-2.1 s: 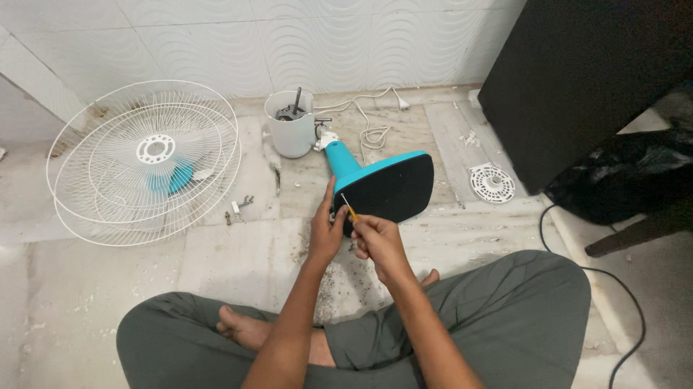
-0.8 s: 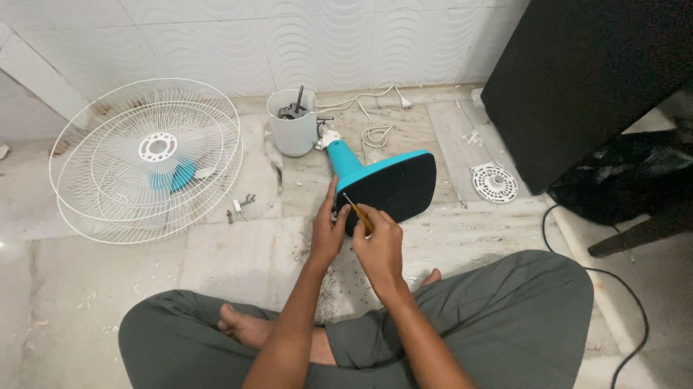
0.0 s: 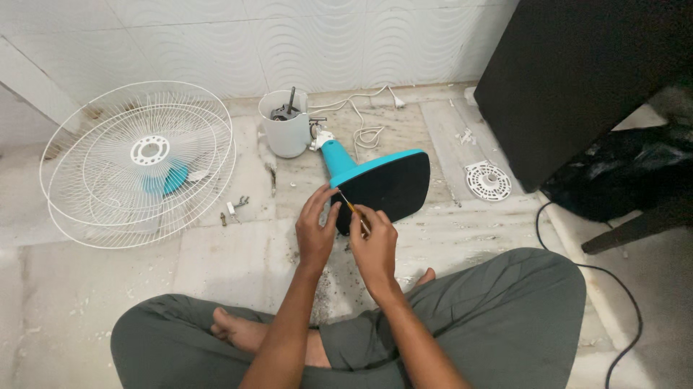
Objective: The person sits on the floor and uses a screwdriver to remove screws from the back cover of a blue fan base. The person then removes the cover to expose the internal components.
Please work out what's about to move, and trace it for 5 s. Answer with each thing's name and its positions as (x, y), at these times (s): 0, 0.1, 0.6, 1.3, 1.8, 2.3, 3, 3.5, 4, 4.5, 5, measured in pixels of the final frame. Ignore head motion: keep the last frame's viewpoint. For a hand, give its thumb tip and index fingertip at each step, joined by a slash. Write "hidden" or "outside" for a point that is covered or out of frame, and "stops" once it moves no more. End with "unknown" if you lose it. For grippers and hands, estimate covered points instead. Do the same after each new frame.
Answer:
yellow-handled screwdriver: (356, 214) (354, 215) (349, 218) (351, 221) (350, 217) (350, 220) (353, 221) (362, 227) (354, 220) (371, 215) (369, 209)
small metal screw: hidden hidden hidden hidden (336, 199) (336, 199) (339, 202) hidden hidden hidden (352, 214)
left hand: (338, 204)/(334, 188) (337, 203)/(333, 188) (334, 201)/(333, 190) (336, 202)/(326, 188) (335, 203)/(324, 189) (335, 203)/(329, 191) (337, 204)/(336, 197) (339, 204)/(335, 199) (337, 201)/(328, 198) (344, 210)/(343, 200) (353, 220)/(341, 189)
right hand: (356, 217)/(356, 207) (352, 218)/(354, 205) (345, 223)/(350, 203) (348, 225)/(348, 211) (353, 218)/(355, 214) (349, 224)/(347, 209) (354, 231)/(357, 225) (358, 231)/(365, 213) (353, 231)/(353, 215) (362, 214)/(367, 212) (357, 215)/(357, 208)

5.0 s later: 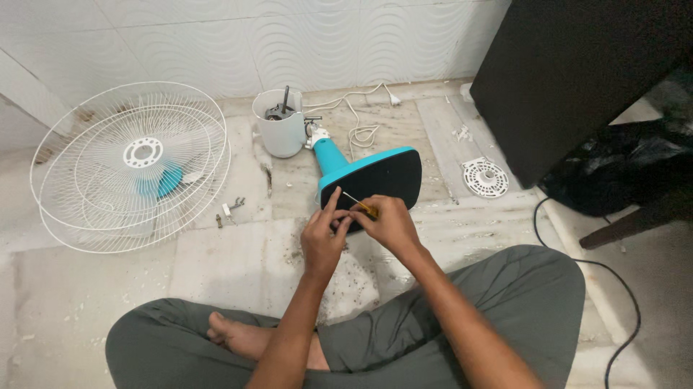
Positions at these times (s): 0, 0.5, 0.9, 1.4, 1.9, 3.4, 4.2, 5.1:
yellow-handled screwdriver: (366, 207) (475, 189) (478, 198) (481, 197) (395, 219) (349, 249) (347, 241) (352, 246)
left hand: (350, 220)/(337, 188) (353, 223)/(349, 209) (350, 224)/(345, 212) (334, 215)/(311, 199) (338, 212)/(321, 201) (337, 215)/(327, 205) stops
right hand: (353, 214)/(354, 207) (458, 191)/(463, 189) (463, 202)/(467, 201) (466, 203)/(470, 200) (392, 228)/(394, 224) (350, 251)/(340, 250) (354, 258)/(353, 249) (351, 249)/(349, 249)

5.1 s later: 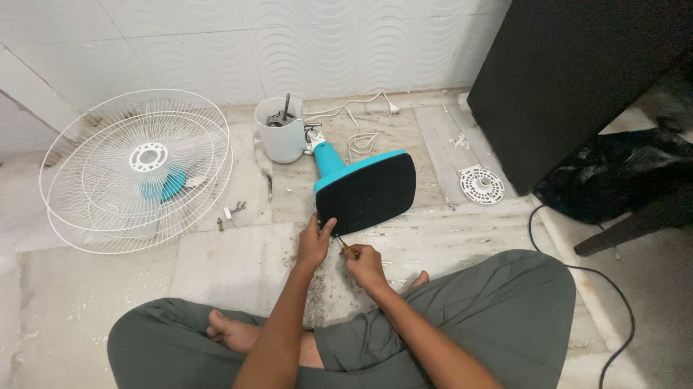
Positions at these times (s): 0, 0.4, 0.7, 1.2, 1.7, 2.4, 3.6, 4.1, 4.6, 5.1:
right hand: (348, 252)/(346, 252) (342, 258)/(342, 257) (348, 245)/(337, 250) (352, 262)/(350, 252) (346, 253)/(333, 261) (345, 257)/(347, 256) (347, 249)/(342, 256) (348, 251)/(344, 254) (347, 253)/(346, 250) (345, 254)/(342, 259)

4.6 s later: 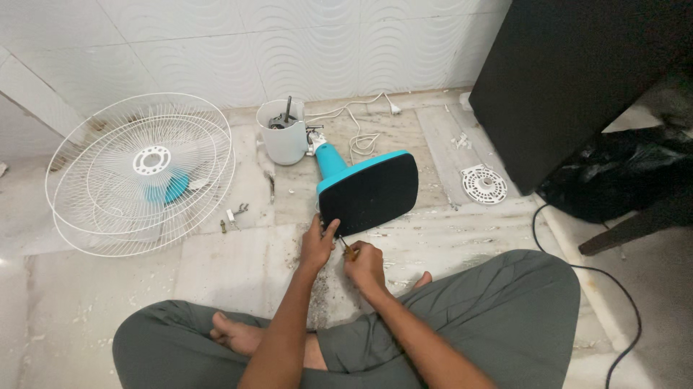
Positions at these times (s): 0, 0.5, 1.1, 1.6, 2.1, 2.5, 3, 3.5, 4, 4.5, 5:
yellow-handled screwdriver: (350, 252) (350, 253) (350, 248) (352, 250) (352, 254) (353, 248) (350, 247) (353, 250) (359, 244) stops
left hand: (339, 220)/(328, 216) (339, 220)/(328, 215) (339, 220)/(330, 216) (340, 221)/(329, 217) (339, 220)/(326, 213) (336, 229)/(332, 232) (338, 236)/(336, 240) (339, 236)/(342, 239) (342, 234)/(342, 239) (342, 235)/(346, 237) (341, 235)/(349, 238)

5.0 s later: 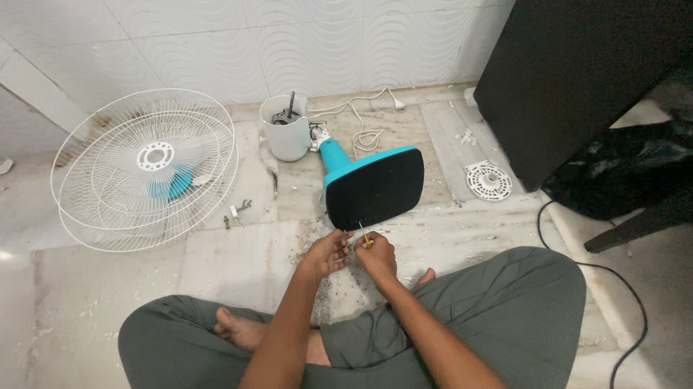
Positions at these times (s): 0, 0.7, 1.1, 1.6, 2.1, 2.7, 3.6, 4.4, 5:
yellow-handled screwdriver: (366, 240) (366, 231) (379, 228) (476, 196) (471, 198) (464, 195) (435, 191) (424, 193) (425, 192)
black fan base cover: (375, 189) (375, 189) (375, 189) (375, 189) (375, 189) (375, 189) (370, 192) (366, 200) (364, 200)
left hand: (343, 232)/(351, 236) (350, 231)/(353, 237) (352, 237)/(356, 238) (352, 243)/(352, 239) (350, 244)/(350, 243) (337, 227)/(331, 237) (328, 216)/(318, 210) (316, 214)/(311, 214) (313, 214)/(308, 212)
right hand: (357, 245)/(360, 245) (356, 233)/(358, 227) (365, 232)/(368, 229) (465, 208)/(467, 203) (467, 207)/(468, 201) (446, 193)/(448, 194) (416, 192)/(420, 177) (410, 195)/(417, 191) (410, 197)/(417, 190)

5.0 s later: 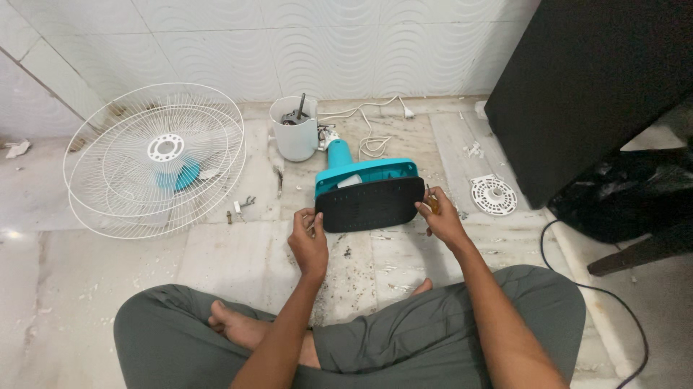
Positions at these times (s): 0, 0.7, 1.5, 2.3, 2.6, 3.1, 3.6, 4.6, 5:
yellow-handled screwdriver: (432, 201) (478, 192) (553, 188) (538, 206) (522, 218) (523, 226) (484, 204) (429, 208) (425, 211)
black fan base cover: (370, 204) (399, 196) (460, 209) (505, 170) (495, 180) (490, 185) stops
blue fan base with stand: (358, 174) (358, 174) (358, 174) (358, 174) (358, 174) (358, 174) (355, 188) (360, 185) (352, 187)
left hand: (319, 214)/(314, 212) (346, 219)/(341, 216) (372, 235)/(368, 232) (368, 230)/(364, 232) (366, 231)/(362, 235) (362, 228)/(358, 233) (339, 217)/(334, 224) (329, 217)/(318, 196) (333, 217)/(314, 194)
right hand: (416, 204)/(424, 198) (454, 184)/(458, 178) (527, 184)/(527, 187) (515, 202)/(536, 201) (498, 217)/(515, 213) (509, 211)/(513, 216) (468, 199)/(471, 199) (418, 197)/(425, 194) (407, 221)/(423, 193)

